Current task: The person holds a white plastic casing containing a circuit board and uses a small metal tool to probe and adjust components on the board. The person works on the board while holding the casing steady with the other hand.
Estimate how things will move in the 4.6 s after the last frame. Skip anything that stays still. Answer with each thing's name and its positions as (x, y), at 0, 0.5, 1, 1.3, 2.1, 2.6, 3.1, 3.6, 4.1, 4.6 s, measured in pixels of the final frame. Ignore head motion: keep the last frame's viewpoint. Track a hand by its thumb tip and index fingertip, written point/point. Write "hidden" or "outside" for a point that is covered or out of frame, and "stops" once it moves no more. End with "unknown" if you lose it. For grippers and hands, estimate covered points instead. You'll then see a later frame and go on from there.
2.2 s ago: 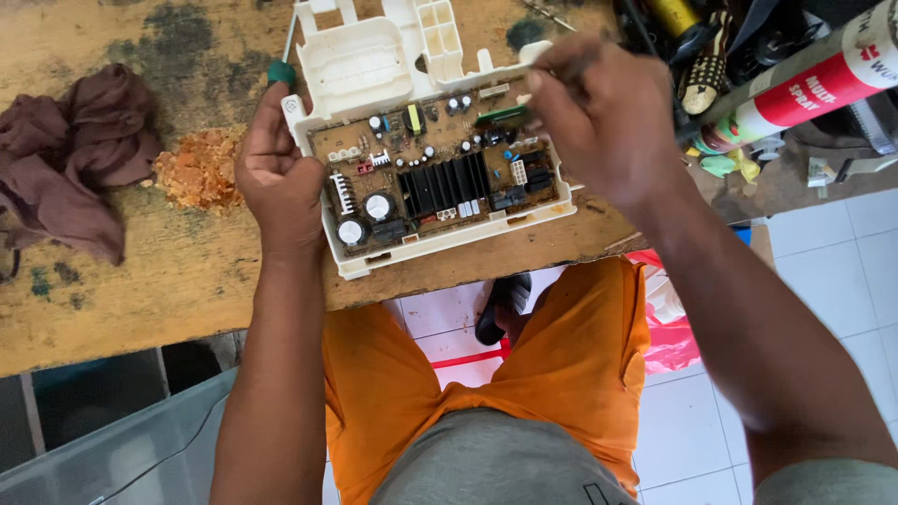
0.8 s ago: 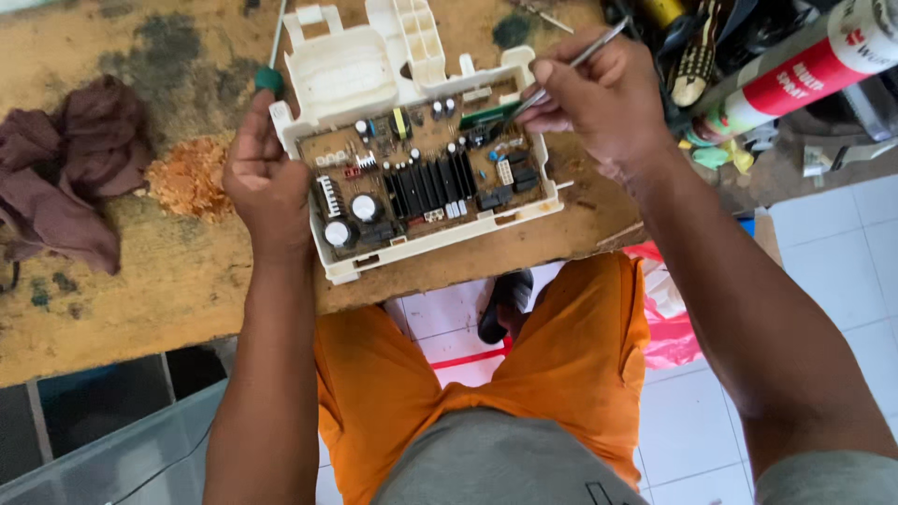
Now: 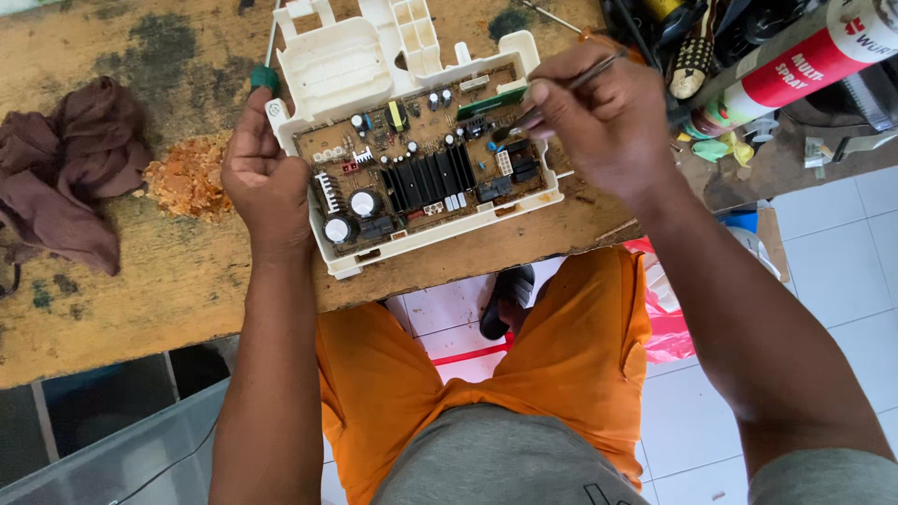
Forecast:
small metal tool: (564, 90) (559, 75) (508, 122) (564, 110) (582, 84) (552, 84) (547, 90) (540, 85) (487, 123) (500, 161)
right hand: (533, 88)/(531, 93) (527, 64)/(531, 74) (491, 126)/(499, 146) (537, 111)/(538, 124) (568, 72)/(565, 87) (530, 78)/(532, 83) (531, 83)/(525, 89) (526, 79)/(507, 95) (489, 124)/(490, 127) (494, 188)/(483, 176)

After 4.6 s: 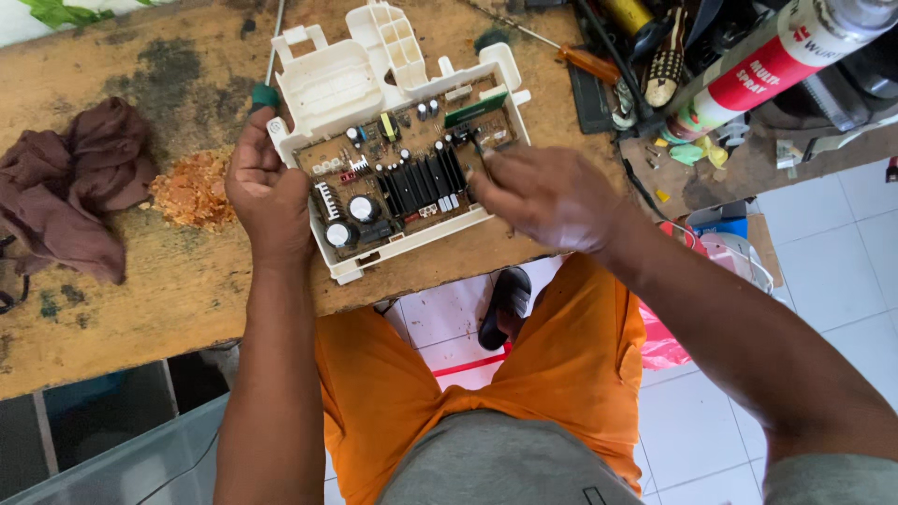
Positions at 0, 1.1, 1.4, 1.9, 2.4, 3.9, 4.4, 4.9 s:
small metal tool: (488, 166) (484, 152) (547, 82) (500, 79) (492, 78) (553, 86) (524, 94) (516, 117)
right hand: (483, 191)/(473, 179) (487, 172)/(493, 176) (525, 92)/(535, 84) (496, 86)/(486, 82) (496, 91)/(479, 85) (538, 83)/(544, 77) (509, 91)/(502, 90) (506, 114)/(493, 124)

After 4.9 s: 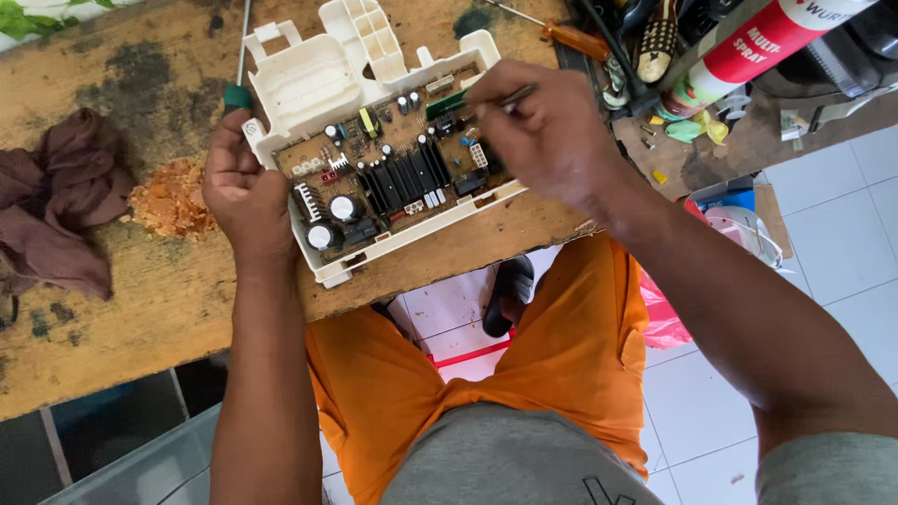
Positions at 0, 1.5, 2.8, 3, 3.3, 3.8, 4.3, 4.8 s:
small metal tool: (494, 105) (515, 64) (513, 77) (500, 82) (507, 81) (532, 116) (519, 152) (531, 160)
left hand: (281, 171)/(247, 113) (277, 171)/(244, 114) (282, 161)/(252, 110) (283, 160)/(248, 111) (290, 153)/(254, 108) (283, 167)/(251, 111) (280, 160)/(249, 107) (284, 175)/(253, 118)
right hand: (482, 103)/(470, 114) (502, 62)/(486, 74) (485, 78)/(476, 81) (481, 84)/(480, 93) (486, 80)/(479, 92) (510, 108)/(500, 97) (493, 156)/(491, 140) (530, 145)/(494, 150)

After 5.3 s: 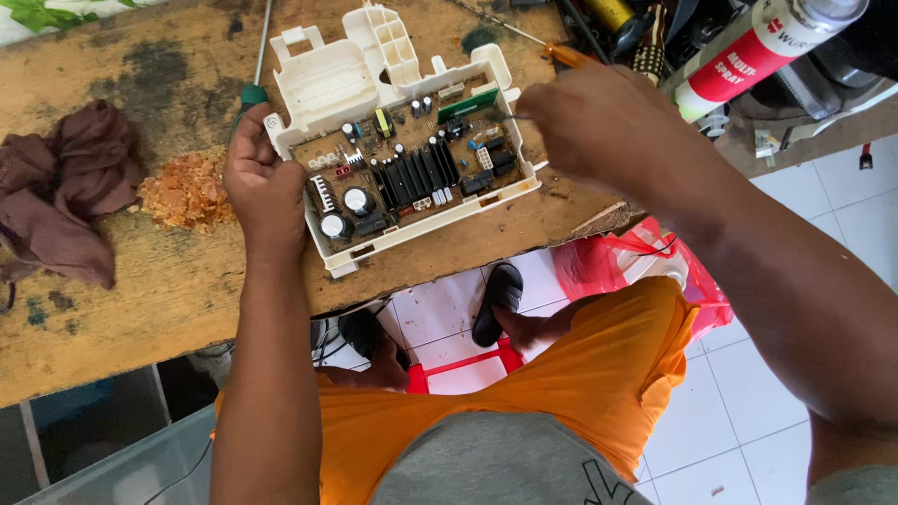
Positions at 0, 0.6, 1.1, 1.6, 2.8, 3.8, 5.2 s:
small metal tool: (525, 118) (466, 75) (493, 124) (501, 117) (496, 121) (497, 70) (510, 76)
right hand: (572, 115)/(528, 115) (492, 104)/(491, 126) (534, 123)/(470, 119) (523, 115)/(501, 133) (510, 114)/(480, 120) (513, 109)/(493, 123) (486, 79)/(486, 82)

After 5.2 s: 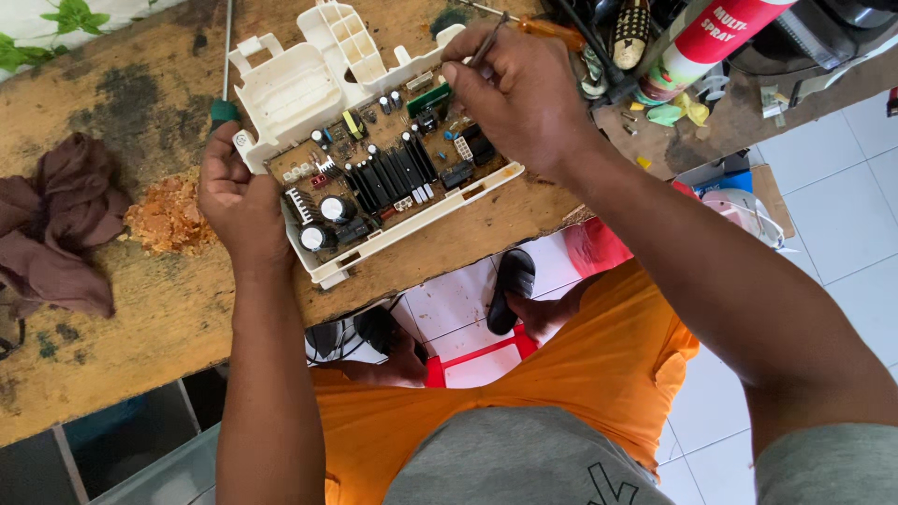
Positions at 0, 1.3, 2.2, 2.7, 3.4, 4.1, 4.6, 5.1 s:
small metal tool: (474, 60) (486, 51) (476, 79) (510, 72) (513, 64) (482, 80) (494, 70) (513, 62)
right hand: (449, 67)/(449, 70) (466, 42)/(473, 49) (455, 80)/(458, 95) (475, 73)/(475, 84) (486, 64)/(489, 69) (456, 77)/(460, 93) (466, 69)/(469, 84) (487, 61)/(495, 61)

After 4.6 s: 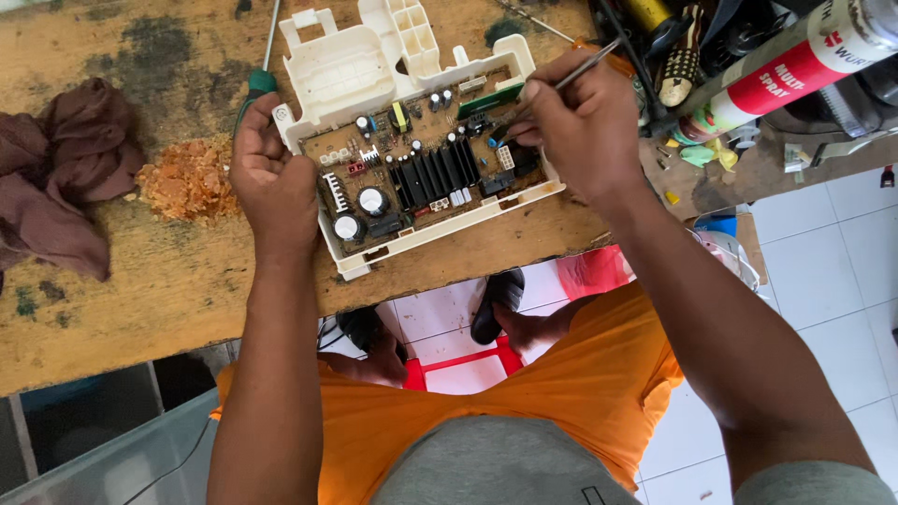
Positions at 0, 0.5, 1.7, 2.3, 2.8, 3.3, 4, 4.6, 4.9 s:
small metal tool: (556, 88) (572, 84) (517, 127) (541, 144) (558, 124) (540, 137) (539, 194) (548, 187) (526, 196)
right hand: (528, 84)/(527, 98) (546, 79)/(555, 80) (499, 125)/(497, 141) (515, 148)/(518, 155) (517, 133)/(524, 136) (510, 137)/(522, 148) (503, 189)/(514, 183) (509, 192)/(520, 186) (502, 202)/(503, 202)

